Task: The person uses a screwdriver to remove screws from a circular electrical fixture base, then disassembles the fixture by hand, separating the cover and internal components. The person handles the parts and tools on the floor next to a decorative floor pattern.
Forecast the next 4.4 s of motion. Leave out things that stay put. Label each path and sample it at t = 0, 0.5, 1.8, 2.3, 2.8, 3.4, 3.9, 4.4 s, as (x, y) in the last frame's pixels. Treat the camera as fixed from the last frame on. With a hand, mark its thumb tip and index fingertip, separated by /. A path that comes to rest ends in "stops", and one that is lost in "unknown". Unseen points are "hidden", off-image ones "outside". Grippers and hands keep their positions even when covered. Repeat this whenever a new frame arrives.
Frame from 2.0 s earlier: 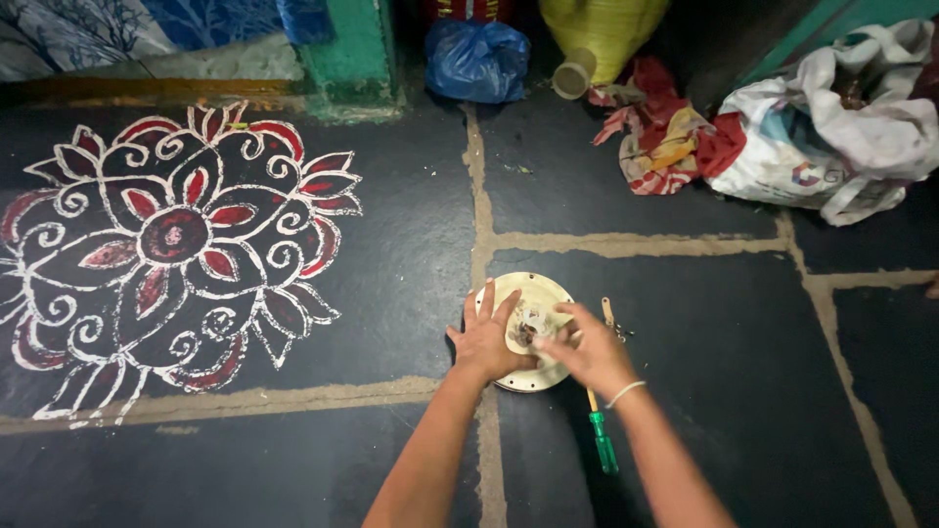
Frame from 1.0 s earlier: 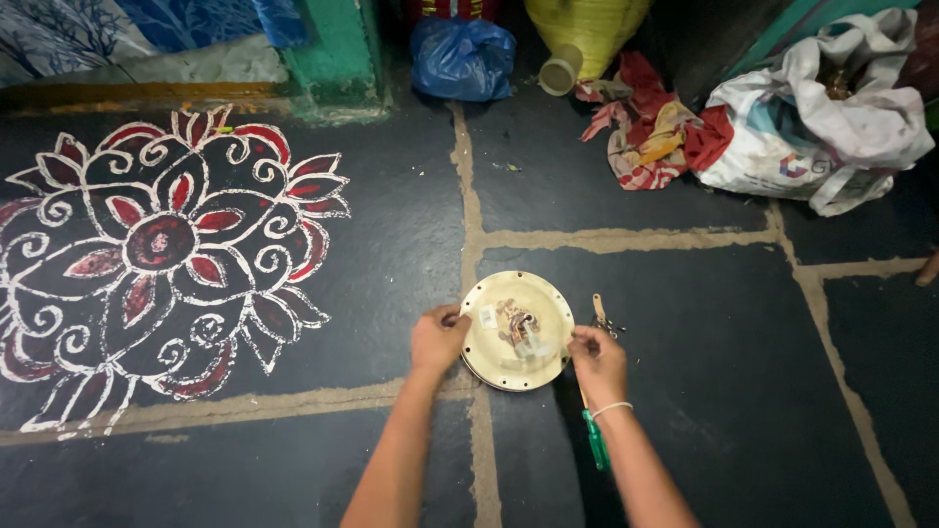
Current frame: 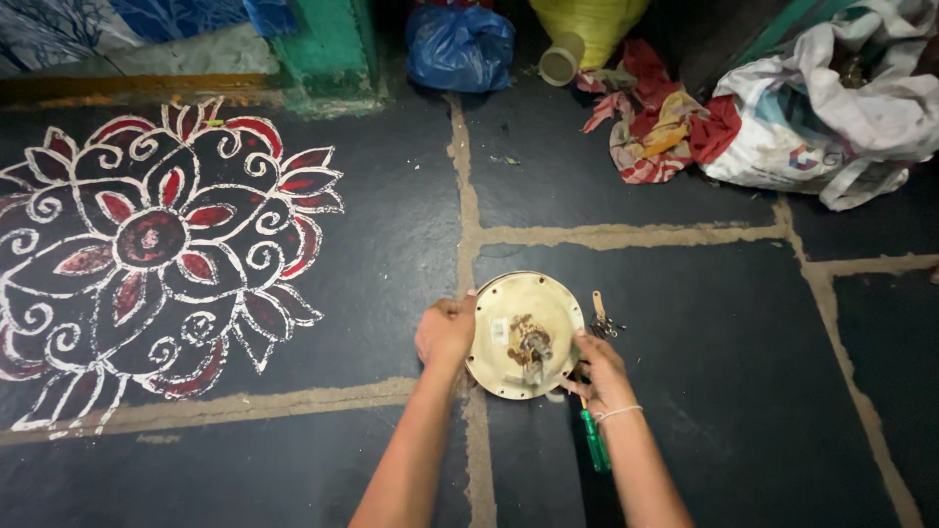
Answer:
cream round fixture housing: (525, 334) (515, 361) (508, 352) stops
white plastic connector with wire: (533, 367) (533, 367) (483, 364) (452, 316) (504, 321) (488, 347) (506, 340) (519, 336)
left hand: (473, 296)/(461, 311) (460, 325)/(453, 349) (513, 371)/(512, 344) (512, 362)/(508, 349) (520, 356)/(519, 340) (521, 356)/(516, 345) (520, 352)/(516, 335) (512, 351)/(514, 334)
right hand: (579, 336)/(574, 337) (579, 342)/(579, 356) (533, 351)/(537, 345) (511, 344)/(518, 337) (550, 307)/(535, 321) (541, 325)/(532, 329) (568, 318)/(556, 317) (564, 322)/(554, 314)

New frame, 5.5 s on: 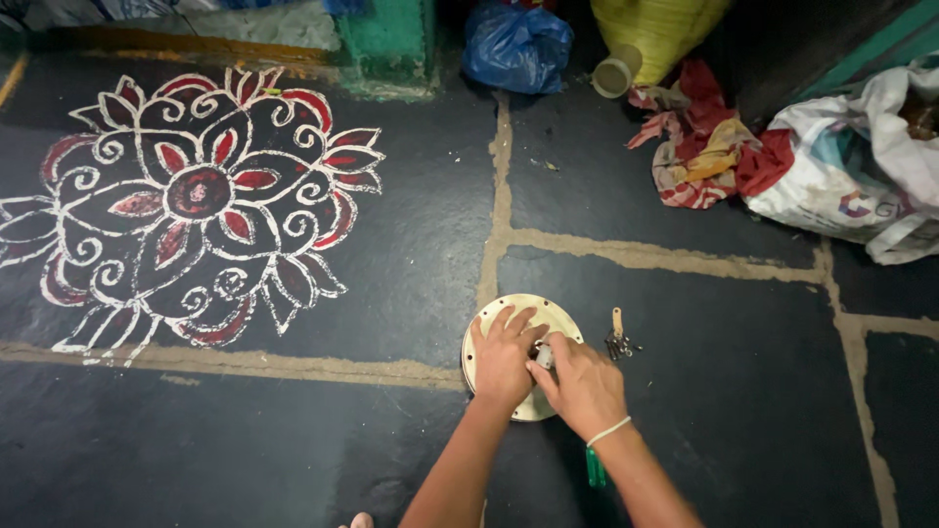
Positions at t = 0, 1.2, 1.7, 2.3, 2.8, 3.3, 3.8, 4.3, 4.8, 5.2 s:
white plastic connector with wire: (544, 355) (541, 378) (555, 386) (574, 397) (605, 374) (540, 371) (465, 365) (465, 370) (479, 376) (663, 372)
left hand: (535, 354)/(545, 329) (543, 358)/(545, 333) (550, 344)/(544, 329) (547, 335)/(541, 322) (544, 352)/(556, 307) (523, 289)/(523, 312) (443, 270)/(460, 298) (436, 280)/(445, 307) (450, 275)/(452, 303) (463, 286)/(470, 294)
right hand: (530, 366)/(552, 347) (531, 385)/(552, 371) (542, 360)/(545, 377) (553, 396)/(554, 390) (613, 337)/(577, 342) (549, 343)/(527, 341) (457, 339)/(446, 334) (459, 375)/(448, 364) (465, 383)/(473, 360) (645, 365)/(670, 355)

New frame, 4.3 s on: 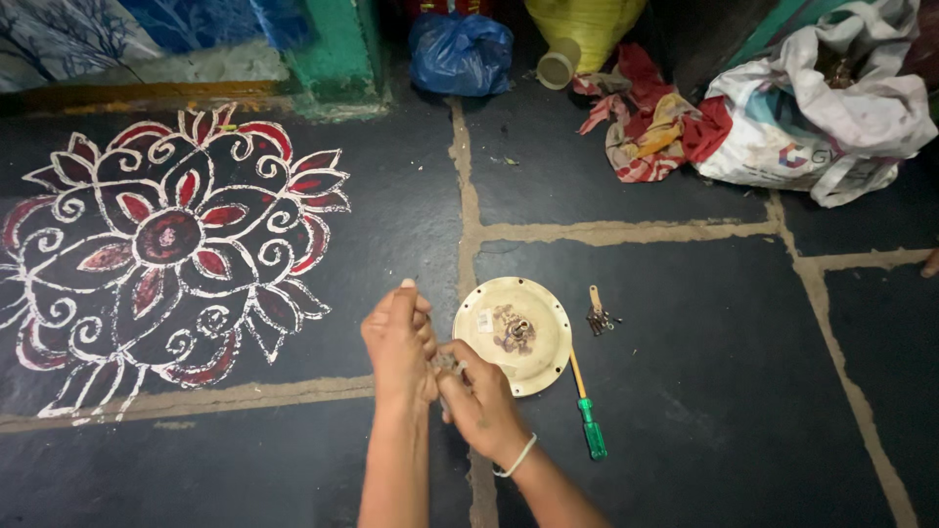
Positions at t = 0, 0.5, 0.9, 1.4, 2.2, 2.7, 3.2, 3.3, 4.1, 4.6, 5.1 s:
cream round fixture housing: (512, 334) (512, 334) (512, 334) (511, 328) (508, 334) (522, 325) (560, 321) (562, 319) (567, 303) (549, 282) (552, 299)
white plastic connector with wire: (446, 364) (457, 366) (640, 340) (654, 390) stops
left hand: (408, 283)/(420, 307) (420, 276)/(425, 303) (438, 286)/(447, 293) (458, 321)/(457, 316) (452, 313)/(445, 322) (500, 316)/(493, 323) (556, 332)/(544, 318) (557, 327)/(547, 296) (514, 311)/(508, 294) (526, 302)/(521, 276) (545, 292)/(544, 270)
right hand: (443, 371)/(431, 362) (448, 376)/(453, 354) (624, 337)/(646, 324) (578, 339)/(580, 327) (569, 326)/(562, 336) (566, 318)/(543, 332) (602, 289)/(579, 285) (582, 283)/(567, 272) (530, 356)/(539, 323) (534, 362)/(536, 329) (561, 270)/(554, 260)

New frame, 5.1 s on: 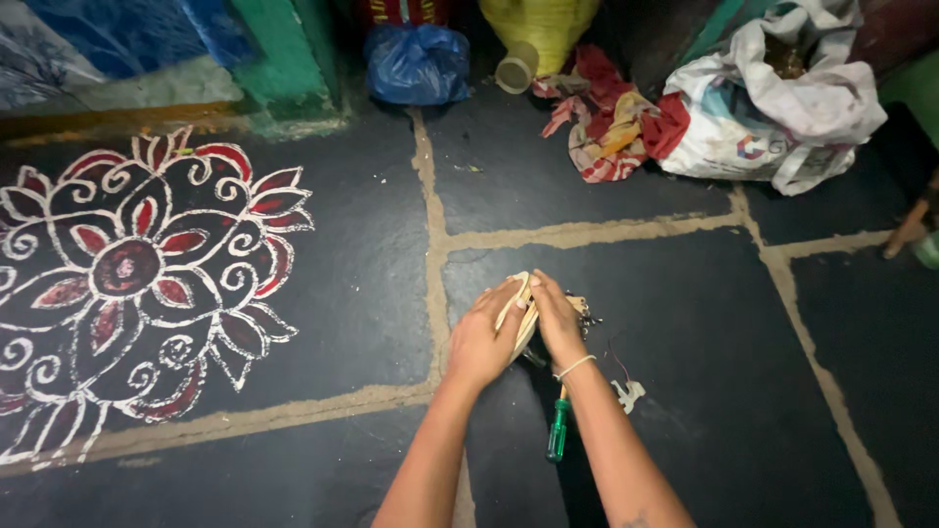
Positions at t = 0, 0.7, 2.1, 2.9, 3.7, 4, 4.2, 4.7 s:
cream round fixture housing: (514, 315) (506, 317) (516, 310) (503, 325) (500, 324) (465, 306) (482, 325) (504, 326)
left hand: (518, 304)/(517, 282) (505, 277)/(505, 257) (512, 278)/(506, 260) (522, 296)/(514, 267) (509, 288)/(500, 270) (426, 267)/(432, 255) (441, 308)/(437, 291) (462, 311)/(450, 300)
right hand: (536, 280)/(531, 270) (505, 352)/(522, 323) (501, 357)/(514, 314) (530, 284)/(527, 270) (515, 280)/(517, 274) (459, 347)/(460, 342) (525, 312)/(535, 297) (545, 307)/(557, 305)

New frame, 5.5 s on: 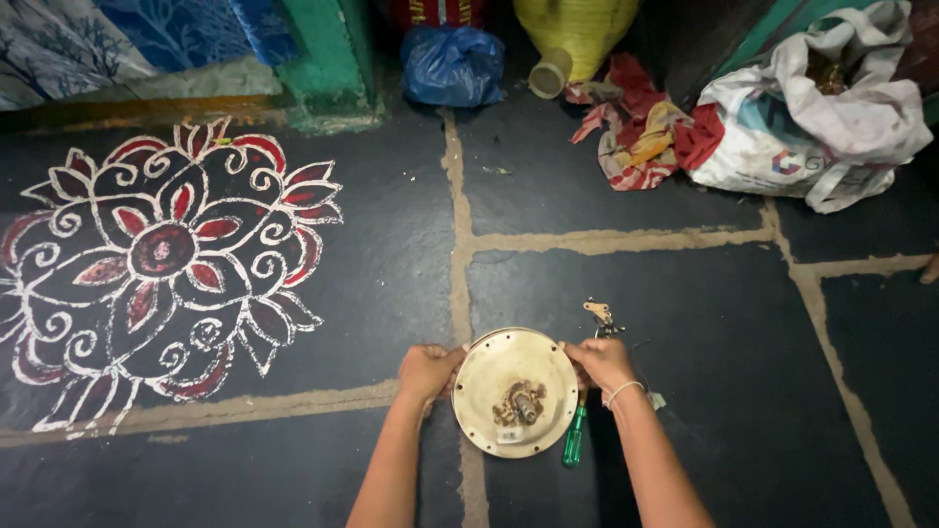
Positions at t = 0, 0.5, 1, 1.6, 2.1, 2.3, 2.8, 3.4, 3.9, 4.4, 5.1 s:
cream round fixture housing: (515, 392) (504, 407) (503, 388) (497, 377) (497, 375) (518, 375) (503, 372) (492, 365) (506, 354) (529, 324) (529, 328)
left hand: (466, 348)/(457, 372) (455, 356)/(444, 377) (471, 352)/(455, 336) (516, 360)/(462, 331) (466, 350)/(449, 340) (458, 356)/(475, 343) (488, 377)/(452, 351) (489, 362)/(471, 336) (490, 364)/(471, 353) (517, 362)/(507, 341) (546, 360)/(530, 306)
right hand: (565, 344)/(571, 362) (550, 359)/(557, 374) (563, 330)/(569, 317) (551, 395)/(553, 363) (521, 366)/(524, 356) (522, 377)/(537, 326) (524, 397)/(521, 330) (515, 384)/(498, 346) (541, 359)/(532, 327) (532, 335)/(550, 273) (546, 346)/(531, 287)

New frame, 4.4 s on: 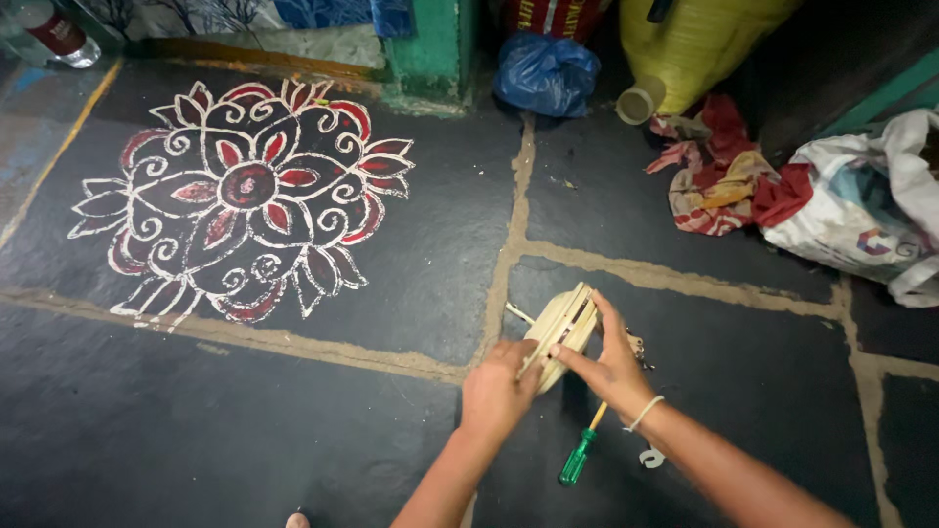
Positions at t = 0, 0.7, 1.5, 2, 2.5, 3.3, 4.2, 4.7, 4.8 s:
cream round fixture housing: (559, 336) (558, 339) (572, 330) (569, 326) (575, 327) (578, 334) (574, 370) (497, 365) (496, 350)
left hand: (538, 368)/(534, 346) (567, 374)/(564, 318) (536, 347)/(535, 311) (567, 368)/(567, 292) (585, 320)/(590, 282) (590, 334)/(578, 289) (491, 355)/(514, 362) (479, 337)/(461, 316) (483, 339)/(459, 314)
right hand: (560, 346)/(592, 293) (570, 360)/(570, 300) (597, 321)/(597, 277) (582, 317)/(586, 275) (596, 311)/(597, 280) (602, 299)/(592, 275) (628, 354)/(616, 338) (554, 331)/(541, 335) (547, 321)/(531, 324)

